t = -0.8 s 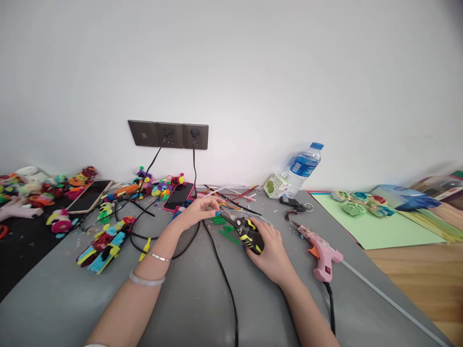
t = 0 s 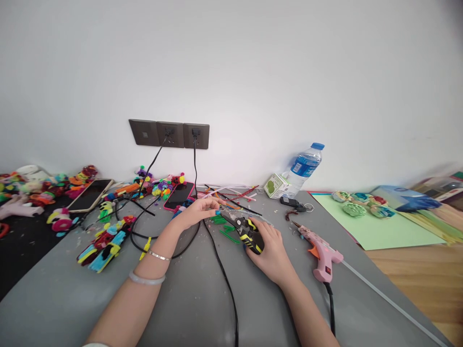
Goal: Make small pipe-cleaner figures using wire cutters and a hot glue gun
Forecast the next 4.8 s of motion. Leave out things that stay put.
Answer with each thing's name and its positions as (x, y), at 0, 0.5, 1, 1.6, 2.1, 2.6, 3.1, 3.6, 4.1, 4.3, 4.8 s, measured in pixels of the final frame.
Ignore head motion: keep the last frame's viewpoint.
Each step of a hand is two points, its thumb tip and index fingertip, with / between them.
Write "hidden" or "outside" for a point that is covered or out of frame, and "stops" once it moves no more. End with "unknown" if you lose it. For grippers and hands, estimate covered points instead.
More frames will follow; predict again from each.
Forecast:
black and yellow wire cutters: (245, 230) (249, 227) (248, 228) (249, 228) (249, 227) (251, 225) (253, 224) (262, 219) (254, 206) (252, 208) (254, 212)
left hand: (219, 211)/(217, 212) (228, 228)/(232, 227) (227, 227)/(230, 228) (225, 227)/(229, 228) (223, 222)/(226, 223) (219, 210)/(224, 206) (217, 209)/(221, 210) (219, 215)/(223, 216) (227, 235)/(229, 233) (228, 237)/(230, 239) (220, 212)/(223, 212)
right hand: (252, 245)/(248, 219) (253, 243)/(252, 219) (253, 243)/(252, 219) (253, 242)/(252, 219) (253, 242)/(253, 218) (254, 242)/(255, 218) (255, 240)/(258, 216) (260, 233)/(269, 214) (253, 217)/(264, 204) (250, 216)/(260, 204) (253, 211)/(251, 204)

